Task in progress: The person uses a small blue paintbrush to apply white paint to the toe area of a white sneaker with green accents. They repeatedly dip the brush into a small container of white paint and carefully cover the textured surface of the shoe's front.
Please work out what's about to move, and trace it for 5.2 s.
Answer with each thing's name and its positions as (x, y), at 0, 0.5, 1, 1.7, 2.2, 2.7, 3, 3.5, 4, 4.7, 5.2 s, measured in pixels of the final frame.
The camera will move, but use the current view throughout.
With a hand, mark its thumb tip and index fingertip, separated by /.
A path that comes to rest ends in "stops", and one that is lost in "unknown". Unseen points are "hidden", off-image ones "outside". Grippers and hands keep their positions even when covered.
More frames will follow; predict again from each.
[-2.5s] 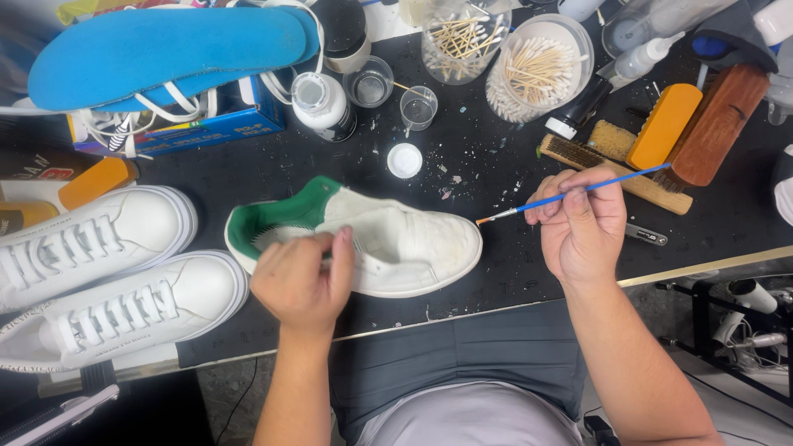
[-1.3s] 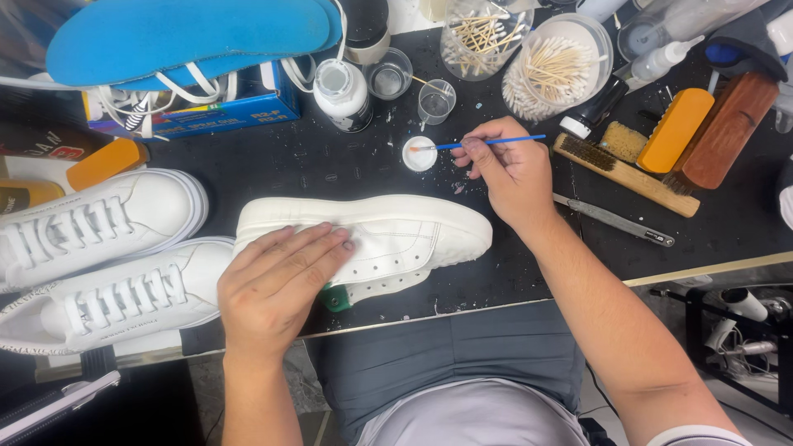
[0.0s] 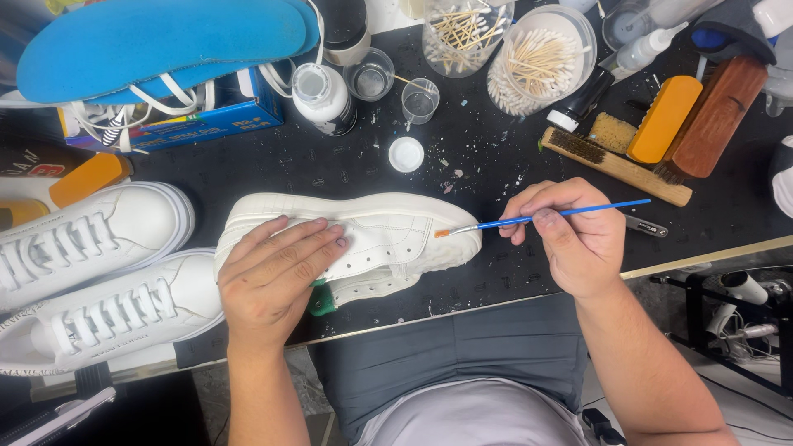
white sneaker with green lining: (351, 245) (350, 242) (350, 240) (350, 239) (350, 237) (351, 236) (350, 236) (350, 236) (350, 236) (335, 215) (334, 213)
small blue paintbrush: (544, 217) (545, 217) (562, 227) (580, 235) (578, 230) (575, 223) (573, 220) (570, 218) (580, 231) (556, 204) (540, 197)
left hand: (325, 250)/(345, 237) (324, 245)/(343, 232) (324, 244)/(346, 231) (324, 239)/(346, 228) (327, 236)/(347, 225) (330, 234)/(347, 226) (328, 233)/(346, 225) (326, 235)/(345, 224) (327, 234)/(346, 223) (320, 185)/(340, 165) (321, 185)/(342, 164)
right hand: (544, 213)/(534, 211) (539, 212)/(532, 211) (560, 225)/(549, 220) (576, 230)/(568, 226) (579, 223)/(570, 220) (574, 215)/(565, 209) (572, 207)/(560, 205) (571, 211)/(564, 209) (580, 223)/(573, 219) (569, 196)/(565, 193) (548, 190)/(544, 191)

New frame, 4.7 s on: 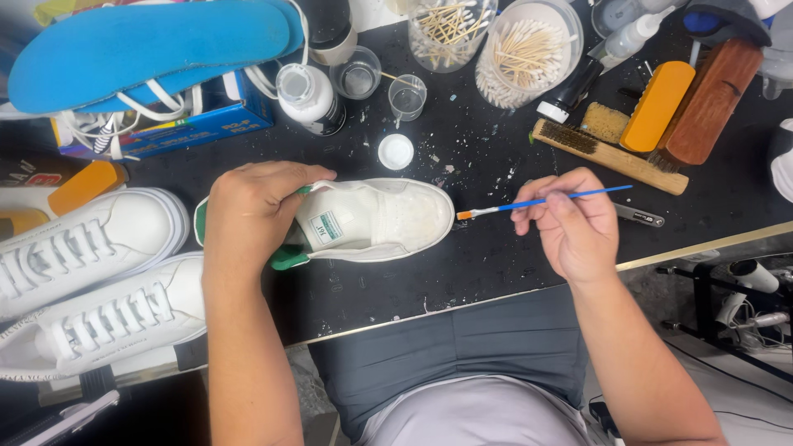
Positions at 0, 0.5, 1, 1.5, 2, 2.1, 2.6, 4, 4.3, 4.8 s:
white sneaker with green lining: (326, 221) (326, 218) (325, 219) (326, 220) (318, 241) (317, 242) (317, 240) stops
small blue paintbrush: (545, 201) (529, 195) (529, 192) (530, 202) (522, 166) (492, 154) (432, 143) (455, 134) (468, 139) (511, 211)
left hand: (308, 191)/(326, 171) (309, 191)/(328, 170) (307, 193)/(329, 172) (307, 194)/(329, 173) (303, 210)/(325, 188) (313, 217)/(324, 186) (368, 157)/(388, 133) (377, 155)/(388, 133) (372, 159)/(386, 133) (272, 232)/(273, 213)
right hand: (557, 193)/(553, 190) (537, 187)/(533, 189) (536, 182)/(533, 183) (537, 198)/(534, 198) (518, 160)/(519, 161) (479, 152)/(483, 152) (417, 146)/(425, 144) (444, 125)/(451, 137) (470, 126)/(474, 138) (521, 208)/(515, 203)

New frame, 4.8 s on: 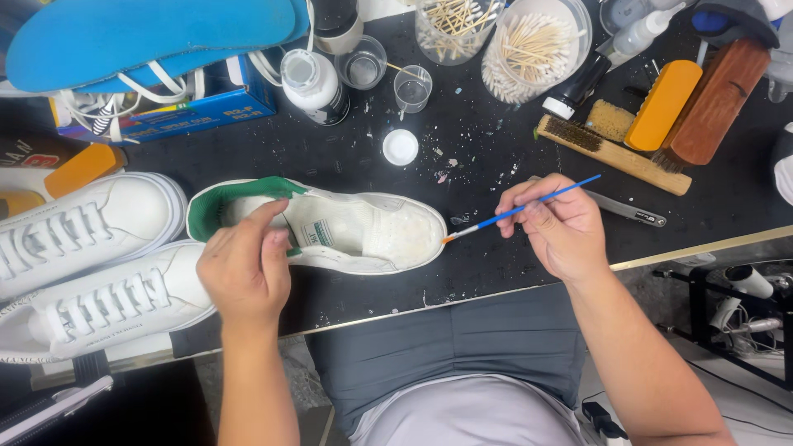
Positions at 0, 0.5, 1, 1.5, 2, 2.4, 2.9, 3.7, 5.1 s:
white sneaker with green lining: (318, 227) (321, 203) (323, 201) (324, 201) (323, 201) (323, 200) (323, 199) (321, 228) (323, 226)
small blue paintbrush: (522, 208) (523, 202) (520, 196) (522, 200) (527, 188) (530, 185) (531, 184) (485, 215) (474, 210)
left hand: (280, 218)/(282, 199) (267, 140)/(269, 146) (273, 134)/(273, 143) (275, 133)/(276, 144) (275, 131)/(276, 142) (273, 132)/(276, 144) (270, 132)/(273, 142) (265, 239)/(269, 223) (276, 256)/(279, 246)
right hand: (533, 205)/(526, 200) (535, 197)/(528, 195) (530, 192)/(524, 189) (531, 197)/(525, 193) (537, 185)/(531, 182) (542, 180)/(536, 177) (543, 181)/(537, 178) (485, 217)/(485, 210) (469, 213)/(474, 205)

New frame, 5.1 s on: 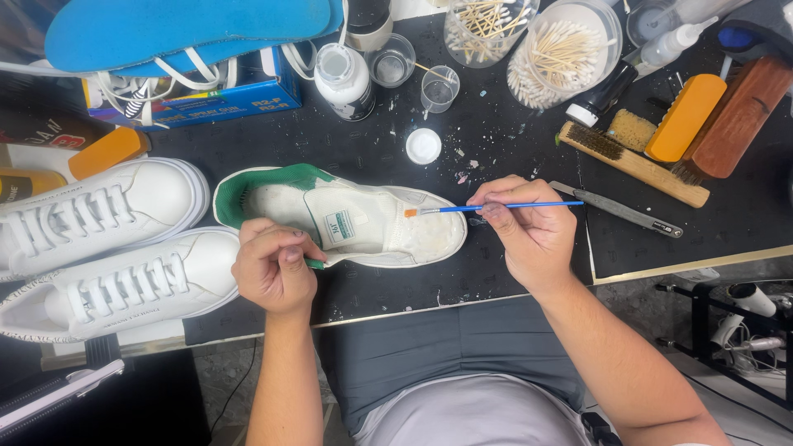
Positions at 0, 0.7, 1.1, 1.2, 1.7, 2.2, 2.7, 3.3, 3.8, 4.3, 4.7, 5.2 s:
small blue paintbrush: (494, 207) (494, 228) (499, 236) (502, 239) (498, 241) (498, 240) (499, 248) (511, 249) (525, 244) (518, 247) (555, 217) (556, 206)
left hand: (296, 243)/(299, 234) (298, 242)/(301, 234) (299, 244)/(300, 235) (298, 243)/(301, 234) (299, 242)/(301, 233) (299, 243)/(300, 232) (299, 242)/(300, 232) (299, 241)/(300, 232) (298, 240)/(299, 231) (296, 238)/(299, 229) (304, 246)/(305, 224) (279, 265)/(298, 239)
right hand: (489, 209)/(494, 201) (482, 227)/(491, 220) (489, 235)/(499, 228) (490, 236)/(501, 229) (483, 244)/(495, 233) (489, 241)/(499, 231) (485, 256)/(496, 243) (501, 253)/(510, 243) (516, 246)/(524, 239) (509, 248)/(517, 241) (561, 220)/(562, 217) (574, 217)/(578, 215)

